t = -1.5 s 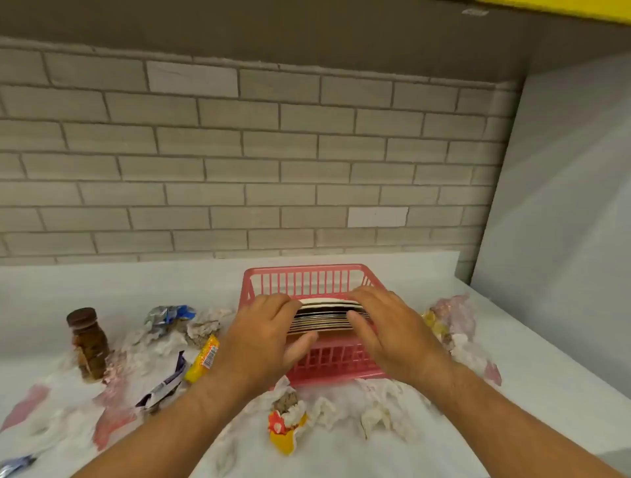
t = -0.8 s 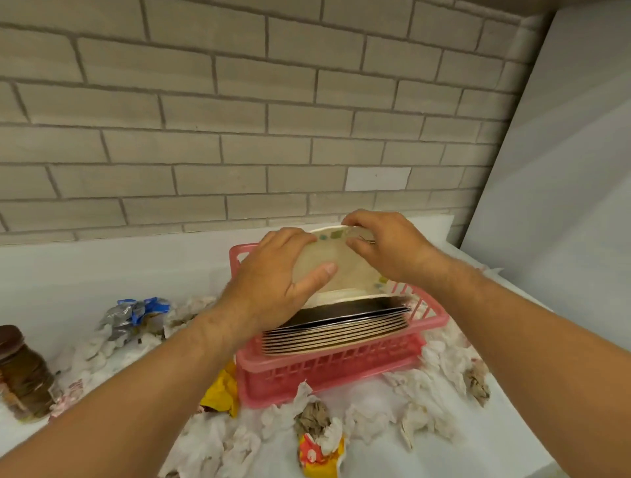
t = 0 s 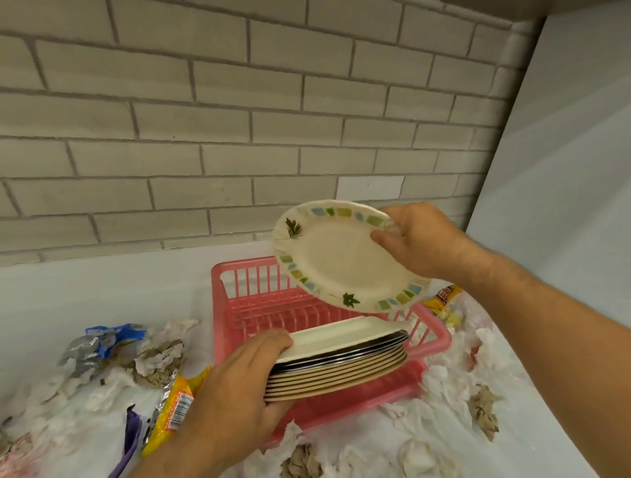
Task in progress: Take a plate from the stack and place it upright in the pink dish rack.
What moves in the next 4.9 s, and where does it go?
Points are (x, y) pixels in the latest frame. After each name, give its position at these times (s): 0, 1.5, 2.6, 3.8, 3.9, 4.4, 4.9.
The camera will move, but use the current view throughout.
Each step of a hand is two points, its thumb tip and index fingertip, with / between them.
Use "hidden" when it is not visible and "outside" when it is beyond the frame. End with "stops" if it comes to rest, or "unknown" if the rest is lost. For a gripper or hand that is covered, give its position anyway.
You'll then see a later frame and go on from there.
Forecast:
stack of plates: (337, 360) (320, 287) (270, 329) (257, 328) stops
white leaf-patterned plate: (347, 256) (408, 285) (402, 286) (449, 287) stops
white leaf-patterned plate: (340, 335) (364, 271) (297, 321) (281, 309) (279, 305) (280, 287) (346, 230)
left hand: (298, 398)/(296, 341) (275, 247)/(279, 239) (262, 304)/(291, 276) (265, 272)/(274, 252) (264, 271)/(274, 247) (263, 272)/(263, 236) (270, 268)/(265, 239)
right hand: (373, 228)/(368, 231) (425, 274)/(423, 262) (421, 280)/(420, 267) (337, 268)/(345, 232) (279, 299)/(284, 260) (282, 299)/(275, 268) (373, 210)/(371, 197)

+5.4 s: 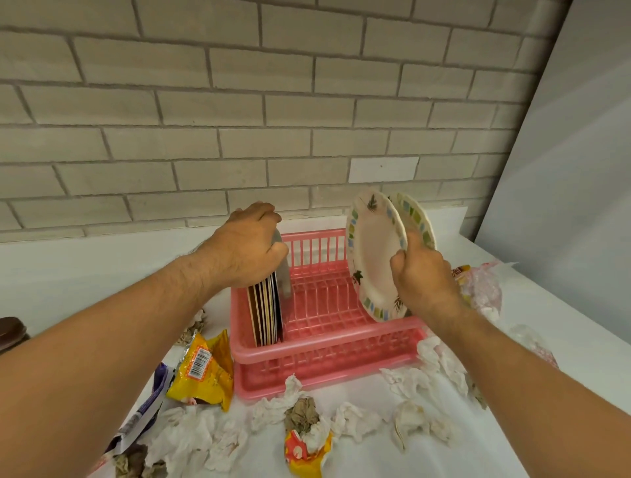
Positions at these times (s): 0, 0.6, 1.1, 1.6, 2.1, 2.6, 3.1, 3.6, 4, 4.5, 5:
stack of plates: (266, 296) (267, 296) (267, 293) (265, 293) (257, 290) (255, 293) (261, 291) (262, 290) (262, 291) (261, 291) (254, 291)
steel plate: (284, 276) (286, 276) (284, 271) (279, 264) (274, 264) (287, 241) (361, 247) (369, 262) (369, 263) (356, 257) (356, 257)
steel plate: hidden hidden hidden hidden hidden hidden (279, 274) (280, 275) (280, 275) (281, 274) (275, 256)
left hand: (280, 239)/(277, 214) (285, 241)/(278, 204) (275, 228)/(274, 206) (274, 227)/(275, 203) (271, 226)/(272, 197) (272, 221)/(273, 219) (277, 224)/(265, 199) (278, 223)/(266, 199) (278, 223)/(266, 200) (265, 220)/(274, 201) (268, 221)/(266, 193)
right hand: (404, 253)/(404, 206) (397, 256)/(405, 230) (323, 258)/(324, 256) (276, 282)/(278, 252) (281, 279)/(279, 247) (314, 222)/(316, 218) (385, 237)/(388, 232) (393, 256)/(395, 247) (381, 262)/(393, 248) (296, 266)/(305, 248) (276, 253)/(271, 259)

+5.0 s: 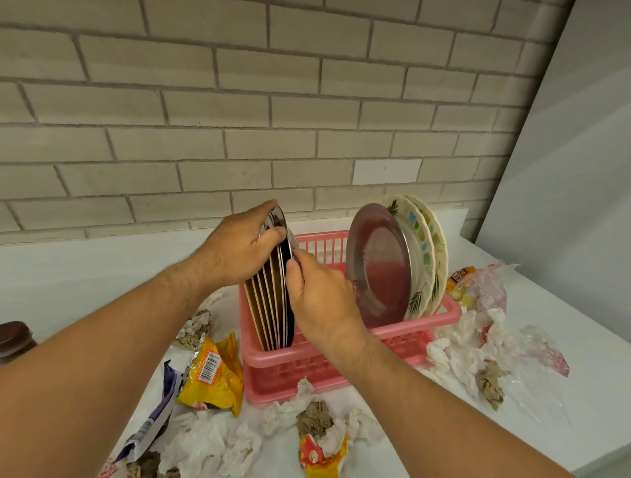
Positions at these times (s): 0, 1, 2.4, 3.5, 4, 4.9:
steel plate: (289, 258) (287, 211) (366, 267) (366, 257) stops
steel plate: hidden hidden (292, 277) (289, 269) (292, 265) (348, 246)
left hand: (281, 222)/(278, 195) (283, 220)/(279, 206) (282, 222)/(277, 203) (278, 221)/(278, 207) (281, 222)/(286, 229) (288, 228)/(285, 214)
right hand: (291, 255)/(285, 261) (301, 196)/(305, 189) (372, 264)/(385, 234) (291, 251)/(285, 257) (307, 255)/(301, 245) (350, 205)/(349, 201)

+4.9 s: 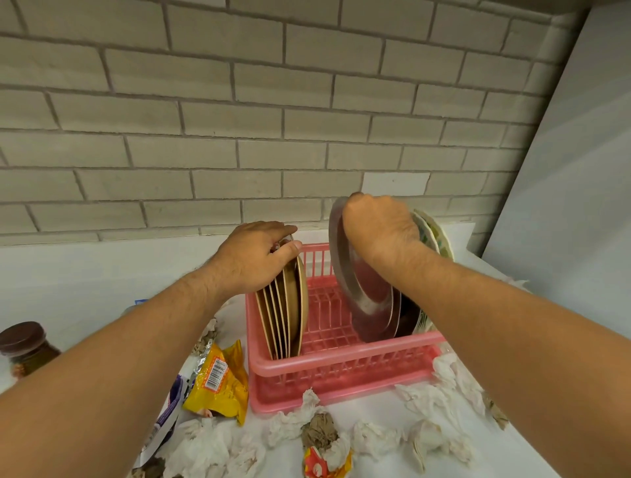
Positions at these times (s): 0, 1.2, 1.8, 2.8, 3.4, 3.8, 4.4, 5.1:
steel plate: (357, 258) (363, 280) (381, 317) stops
tan plate: (300, 298) (304, 299) (301, 284) (330, 228) (341, 285) (346, 285) (353, 286) (354, 287)
left hand: (299, 238)/(295, 225) (297, 238)/(296, 225) (284, 230)/(293, 222) (286, 231)/(281, 221) stops
right hand: (360, 217)/(359, 213) (370, 231)/(373, 216) (296, 279)/(290, 275) (343, 238)/(345, 208) (359, 262)/(348, 231) (359, 261)/(349, 233) (361, 260)/(362, 253) (367, 256)/(363, 246)

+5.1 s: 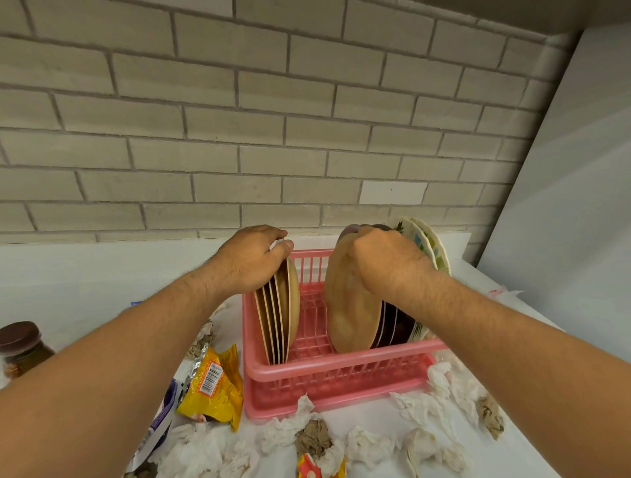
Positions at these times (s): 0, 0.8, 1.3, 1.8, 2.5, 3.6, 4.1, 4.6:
stack of plates: (278, 306) (269, 307) stops
tan plate: (352, 294) (371, 258) stops
tan plate: (292, 303) (286, 297) (300, 289) (325, 279) (339, 293) (358, 259) stops
tan plate: hidden hidden (278, 303) (279, 304) (282, 304) (276, 300) (275, 291) (284, 275)
left hand: (288, 238)/(284, 227) (268, 238)/(281, 231) (264, 235)/(274, 228) (264, 236)/(271, 231) (265, 236)/(271, 230) (257, 235)/(268, 229) (260, 239)/(265, 228) (255, 237)/(261, 226)
right hand: (365, 264)/(361, 254) (289, 276)/(283, 283) (318, 263)/(318, 256) (342, 269)/(335, 217) (366, 305)/(360, 258) (282, 292)/(278, 296) (287, 264)/(287, 273) (300, 235)/(301, 236)

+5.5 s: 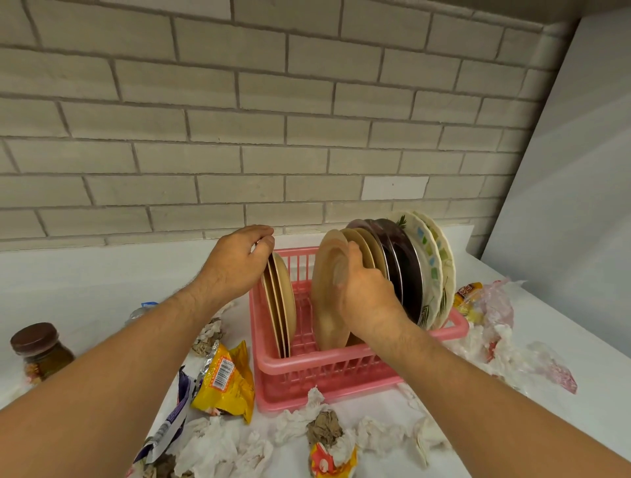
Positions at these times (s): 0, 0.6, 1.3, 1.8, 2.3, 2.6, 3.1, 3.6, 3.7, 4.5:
tan plate: (332, 290) (333, 291) (335, 290) (344, 244) stops
tan plate: (288, 298) (288, 298) (289, 298) (283, 284) (295, 283) (304, 262) (310, 283) (322, 291) (322, 291) (324, 273)
right hand: (345, 297)/(349, 236) (346, 287)/(349, 240) (345, 286)/(352, 243) (279, 289)/(278, 279) (305, 264)/(306, 255) (323, 237)/(323, 230) (328, 267)/(325, 249) (341, 286)/(341, 252) (342, 286)/(339, 252) (281, 287)/(284, 295)

